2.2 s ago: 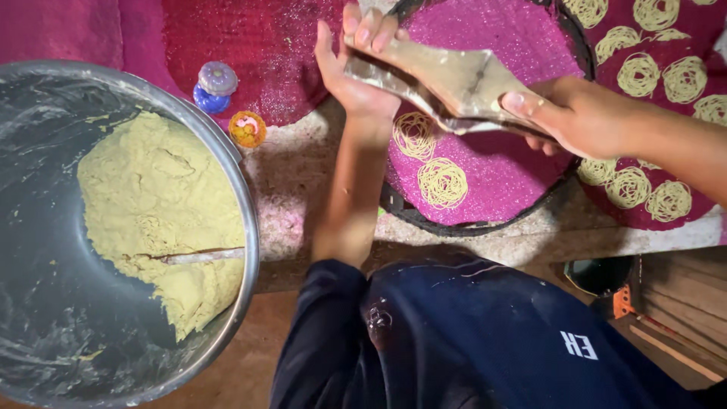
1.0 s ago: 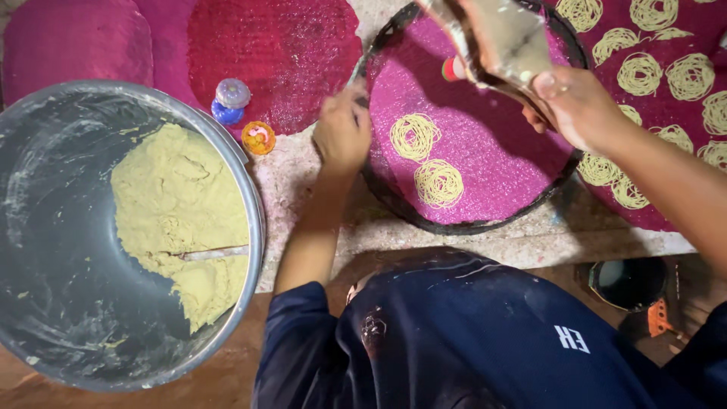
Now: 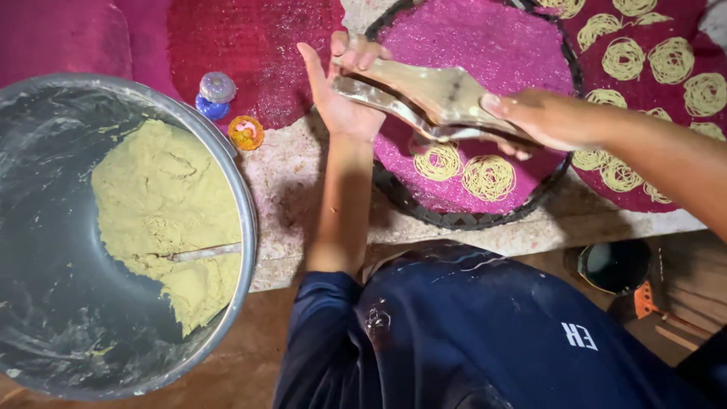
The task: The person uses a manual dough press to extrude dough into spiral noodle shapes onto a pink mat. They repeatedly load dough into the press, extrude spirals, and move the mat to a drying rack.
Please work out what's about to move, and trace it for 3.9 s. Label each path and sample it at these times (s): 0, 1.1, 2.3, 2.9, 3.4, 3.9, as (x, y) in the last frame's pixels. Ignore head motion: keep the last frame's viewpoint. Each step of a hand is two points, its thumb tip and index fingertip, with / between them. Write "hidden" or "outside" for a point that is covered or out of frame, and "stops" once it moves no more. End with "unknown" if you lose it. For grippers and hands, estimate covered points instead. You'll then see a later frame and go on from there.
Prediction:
wooden dough press: (437, 102) (395, 90) (436, 50) outside outside outside
left hand: (296, 47)/(338, 52) (256, 50)/(295, 58) (397, 122)/(385, 71) outside/(460, 365) outside outside
right hand: (490, 106)/(497, 146) (443, 84)/(455, 109) (500, 103)/(492, 72) outside/(551, 373) (308, 303)/(296, 318) (69, 243)/(23, 247)

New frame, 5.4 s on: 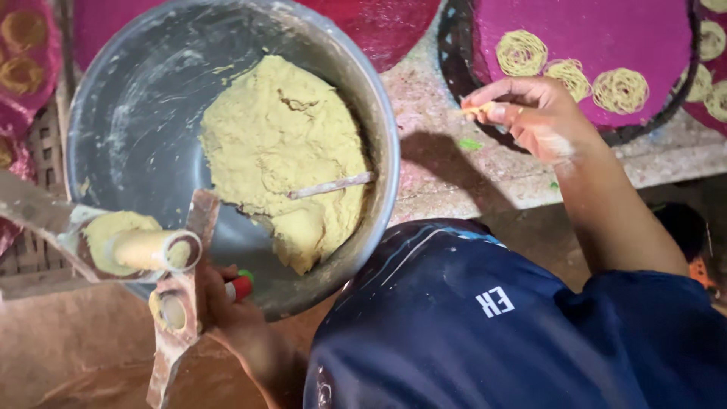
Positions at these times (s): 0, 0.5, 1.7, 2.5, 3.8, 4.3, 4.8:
wooden dough press: (159, 273) (152, 256) (152, 289) (216, 241) (175, 252) (126, 264) (103, 253)
flat dough spatula: (331, 186) (331, 186) hidden (255, 103) (273, 165) (256, 151) (237, 154)
small scrap of dough: (477, 110) (306, 149) hidden hidden hidden hidden hidden
left hand: (203, 272)/(203, 268) (194, 264)/(162, 261) (167, 272)/(106, 278) (241, 241)/(183, 225) (213, 249)/(154, 231) (167, 245)/(93, 231) (156, 239)/(23, 251)
right hand: (496, 115)/(484, 102) (317, 147)/(296, 134) (326, 201)/(322, 198) (262, 180)/(254, 163) (253, 230)/(238, 219) (231, 203)/(215, 195) (255, 191)/(206, 182)

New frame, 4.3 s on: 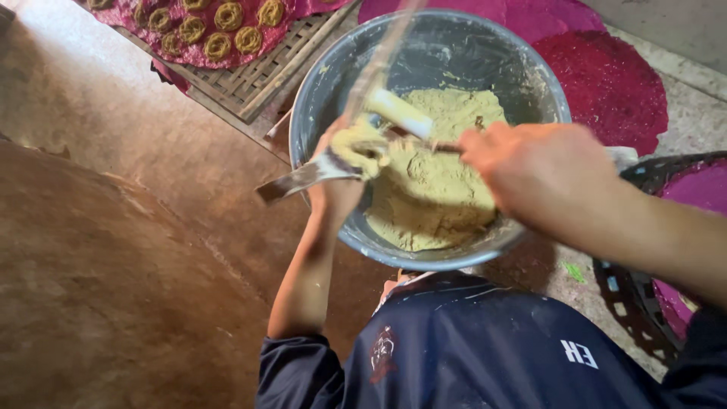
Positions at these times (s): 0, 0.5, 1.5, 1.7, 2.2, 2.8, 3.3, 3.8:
wooden dough press: (354, 142) (347, 126) (625, 237) (649, 329) outside outside (717, 276) (719, 261)
round black tray with pink mat: (676, 250) (676, 250) (676, 250) (676, 250) (676, 250) (683, 261) outside outside
flat dough spatula: (488, 150) (443, 146) (426, 186) (423, 193) stops
left hand: (382, 153)/(366, 110) (369, 146)/(329, 88) (559, 266)/(564, 227) (629, 334)/(631, 310) outside (607, 211)/(598, 192) (650, 195)/(651, 183) (661, 185)/(677, 165)
right hand: (473, 160)/(464, 149) (449, 173)/(426, 142) outside outside outside outside outside/(699, 341) outside/(726, 342)

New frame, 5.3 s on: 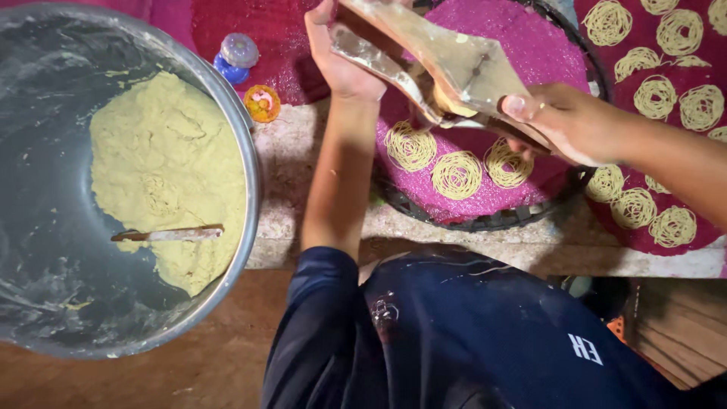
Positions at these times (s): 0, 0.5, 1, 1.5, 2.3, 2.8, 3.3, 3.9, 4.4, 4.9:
wooden dough press: (454, 80) (456, 69) (513, 66) (449, 69) (430, 45) (442, 33) (443, 17) (630, 61) (619, 115) (448, 69)
loose noodle spiral: hidden hidden hidden hidden (405, 92) (405, 92) (418, 99) (355, 93) hidden hidden
left hand: (328, 0)/outside (390, 124)/(395, 90) (386, 148)/(392, 112) outside outside outside (401, 54)/(409, 45) (344, 121)/(341, 96) (304, 184)/(281, 124) outside/(348, 12)
right hand: (512, 107)/(510, 138) (506, 100)/(499, 118) (572, 107)/(534, 132) (512, 81)/(513, 123) (473, 49)/(492, 86) (492, 39)/(497, 60) (498, 36)/(495, 47) (658, 93)/(559, 136) (652, 145)/(535, 206) (501, 77)/(503, 116)

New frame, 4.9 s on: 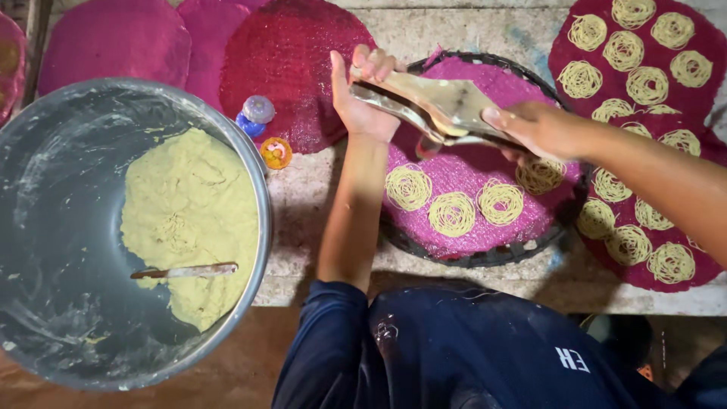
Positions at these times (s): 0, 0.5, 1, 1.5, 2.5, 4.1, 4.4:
wooden dough press: (443, 114) (407, 94) (401, 81) (416, 60) (507, 130) (1, 200) (40, 204)
left hand: (329, 55)/(357, 70) (299, 55)/(322, 66) (292, 38)/(318, 46) (317, 22)/(351, 19) (414, 120)/(412, 61) outside outside
right hand: (491, 120)/(496, 154) (447, 96)/(458, 117) (449, 81)/(466, 109) (462, 64)/(466, 73) (542, 153)/(501, 224) (47, 223)/(114, 184) (70, 216)/(131, 195)

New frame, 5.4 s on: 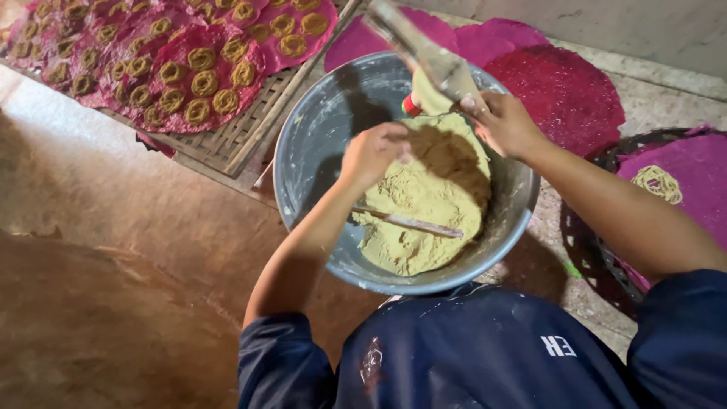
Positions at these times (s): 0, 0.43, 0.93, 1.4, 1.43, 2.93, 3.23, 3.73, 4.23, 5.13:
wooden dough press: (437, 74) (436, 236) (382, 209) (360, 152) (350, 150) (364, 173) (321, 158) (313, 148) (371, 163) (320, 172)
flat dough spatula: (409, 223) (409, 223) (409, 223) (409, 223) (409, 223) (432, 178) (401, 155) (385, 196) (438, 150) (449, 154)
left hand: (409, 149)/(399, 128) (436, 238)/(442, 210) (340, 211)/(358, 202) (364, 188)/(371, 178) (360, 186)/(365, 175) (373, 186)/(361, 141) (342, 169)/(315, 136) (335, 160)/(293, 121) (376, 181)/(356, 142) (354, 183)/(326, 150)
right hand: (466, 100)/(471, 122) (494, 245)/(479, 196) (519, 236)/(504, 217) (444, 173)/(447, 142) (428, 190)/(428, 165) (421, 194)/(402, 170) (451, 174)/(421, 153) (403, 203)/(379, 181) (415, 177)/(417, 175) (426, 173)/(415, 162)

